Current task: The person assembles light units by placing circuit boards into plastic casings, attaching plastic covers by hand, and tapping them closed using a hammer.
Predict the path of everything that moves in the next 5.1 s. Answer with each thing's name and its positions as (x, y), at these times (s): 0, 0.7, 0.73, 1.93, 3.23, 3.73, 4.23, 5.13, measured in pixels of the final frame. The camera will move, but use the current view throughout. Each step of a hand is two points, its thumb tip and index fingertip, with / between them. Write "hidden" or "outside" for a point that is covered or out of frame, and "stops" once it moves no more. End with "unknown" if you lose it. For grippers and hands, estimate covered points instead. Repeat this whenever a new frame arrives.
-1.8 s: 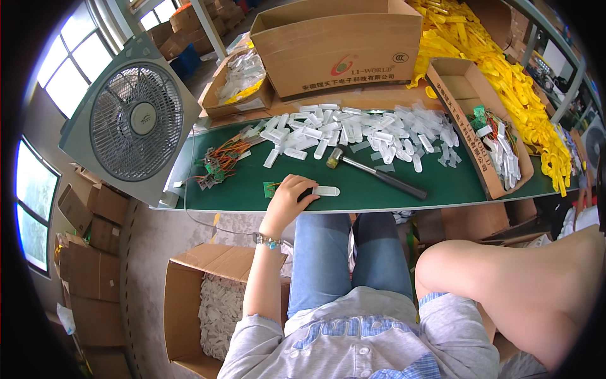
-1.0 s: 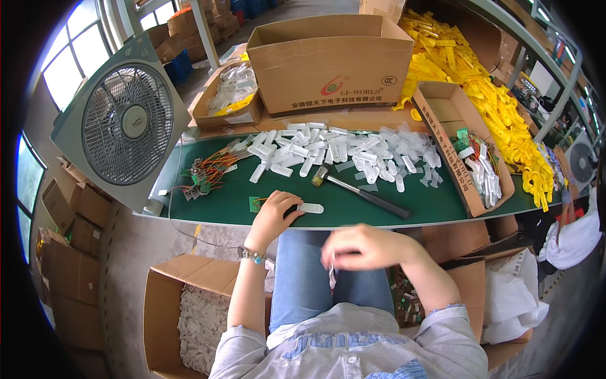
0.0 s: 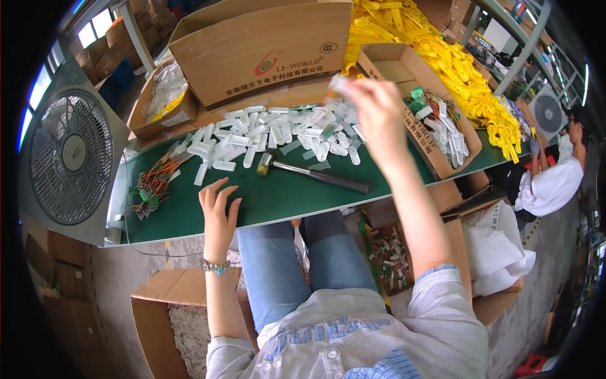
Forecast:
circuit board with wires and LED strip: hidden hidden hidden hidden (157, 139) (123, 87) (162, 142) (231, 193)
left hand: (236, 200)/(233, 188) (244, 204)/(244, 197) (245, 204)/(245, 196) (178, 158)/(176, 158) (138, 103)/(135, 102) (128, 89)/(126, 87) (149, 130)/(147, 127) (268, 216)/(275, 202)
right hand: (358, 103)/(344, 88) (334, 112)/(330, 107) (309, 122)/(306, 118) (287, 206)/(279, 197) (286, 205)/(278, 197) (285, 205)/(278, 197) (288, 205)/(278, 199) (296, 204)/(282, 191)

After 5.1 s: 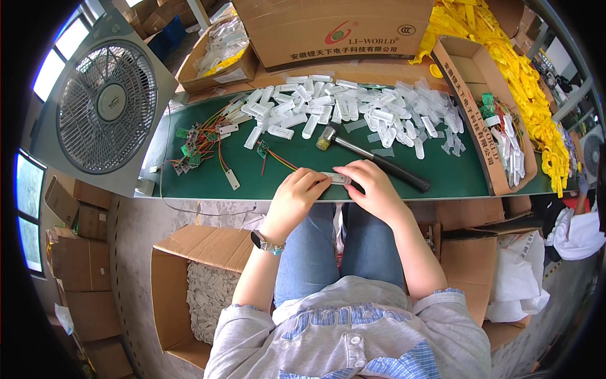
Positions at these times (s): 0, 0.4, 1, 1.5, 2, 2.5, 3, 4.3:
left hand: (318, 192)/(328, 180) (318, 193)/(329, 180) (318, 196)/(330, 181) (305, 190)/(314, 178) (310, 183)/(311, 179) (312, 187)/(312, 185) (310, 184)/(311, 181) (316, 184)/(321, 167)
right hand: (349, 185)/(337, 169) (349, 186)/(335, 174) (348, 187)/(335, 177) (348, 190)/(334, 183) (345, 191)/(333, 184) (338, 190)/(330, 181) stops

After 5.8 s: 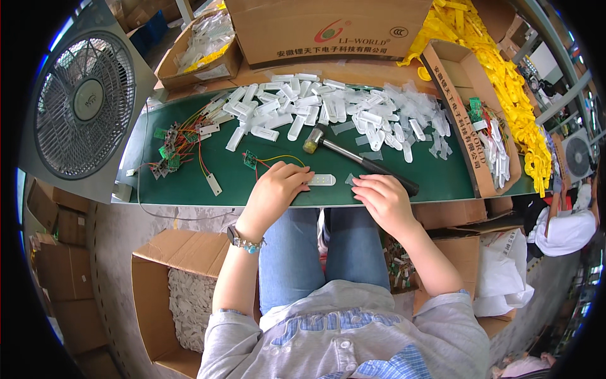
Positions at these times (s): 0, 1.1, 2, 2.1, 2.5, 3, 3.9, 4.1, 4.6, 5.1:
hammer with black handle: (362, 162) (362, 162) (361, 175) (368, 171) (414, 182) (391, 187) (366, 156) stops
white plastic casing: (322, 180) (313, 181) (322, 180) (323, 180) (324, 180) (323, 180) (320, 183) (313, 178) (420, 49) (490, 122)
circuit board with wires and LED strip: (279, 157) (275, 160) (276, 158) (276, 157) (277, 157) (275, 158) (277, 157) (275, 156) (404, 61) (482, 113)
clear plastic cover: (351, 180) (314, 181) (324, 180) (325, 180) (326, 180) (325, 180) (322, 183) (314, 178) (420, 49) (490, 122)
left hand: (305, 188)/(311, 175) (308, 192)/(307, 175) (308, 187)/(310, 175) (309, 187)/(310, 174) (309, 187)/(311, 176) (310, 187)/(304, 168) (306, 187)/(308, 174) (304, 186)/(305, 172) (293, 175)/(292, 153) (296, 173)/(298, 159)
right hand: (359, 198)/(355, 191) (325, 188)/(318, 183) (387, 207)/(392, 200) (392, 212)/(394, 204) (414, 228)/(418, 220) (408, 228)/(412, 223) (367, 176)/(372, 156) (320, 189)/(315, 174) (427, 63)/(421, 49) (491, 118)/(491, 111)

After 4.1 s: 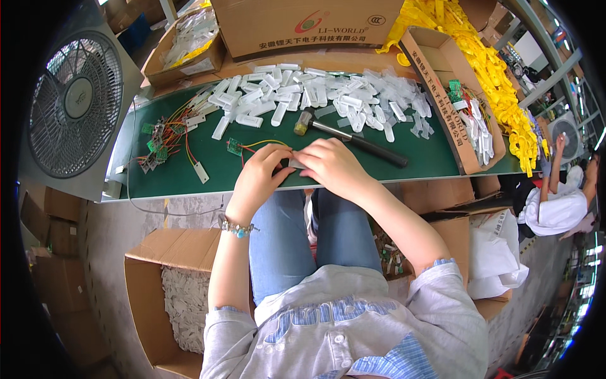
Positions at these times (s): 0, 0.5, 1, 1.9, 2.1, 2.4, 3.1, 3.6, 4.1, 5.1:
white plastic casing: (297, 162) (394, 33) (470, 104) hidden hidden hidden hidden hidden hidden hidden
circuit board with wires and LED strip: (259, 143) (379, 46) (462, 95) hidden hidden hidden hidden hidden hidden hidden
clear plastic cover: (298, 162) (394, 33) (470, 104) hidden hidden hidden hidden hidden hidden hidden
white plastic casing: hidden hidden hidden (290, 86) (281, 119) (301, 160) (298, 159) (296, 159) stops
circuit board with wires and LED strip: hidden hidden hidden hidden hidden (180, 129) (180, 129) (180, 129) (184, 131) (158, 88)
left hand: (289, 171)/(289, 157) (277, 160)/(276, 138) (280, 159)/(281, 145) (281, 156)/(279, 156) (276, 164)/(274, 160) (195, 184)/(199, 167) (219, 198)/(220, 178) (212, 192)/(212, 177) (188, 135)/(188, 122) (133, 62)/(131, 63)
right hand: (305, 172)/(299, 158) (401, 45)/(395, 33) (471, 100)/(471, 93) (296, 87)/(293, 86) (291, 122)/(290, 119) (308, 171)/(300, 158) unknown

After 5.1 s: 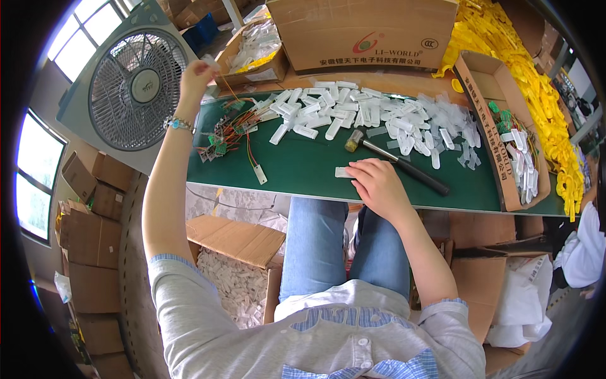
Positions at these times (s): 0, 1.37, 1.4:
white plastic casing: (345, 172) (363, 177) (364, 178)
circuit board with wires and LED strip: (227, 87) (308, 156) (309, 156)
left hand: (204, 61)/(203, 62) (340, 180)/(348, 167) (344, 184)/(352, 172)
right hand: (356, 184)/(351, 171) (370, 184)/(365, 157) (370, 184)/(364, 157)

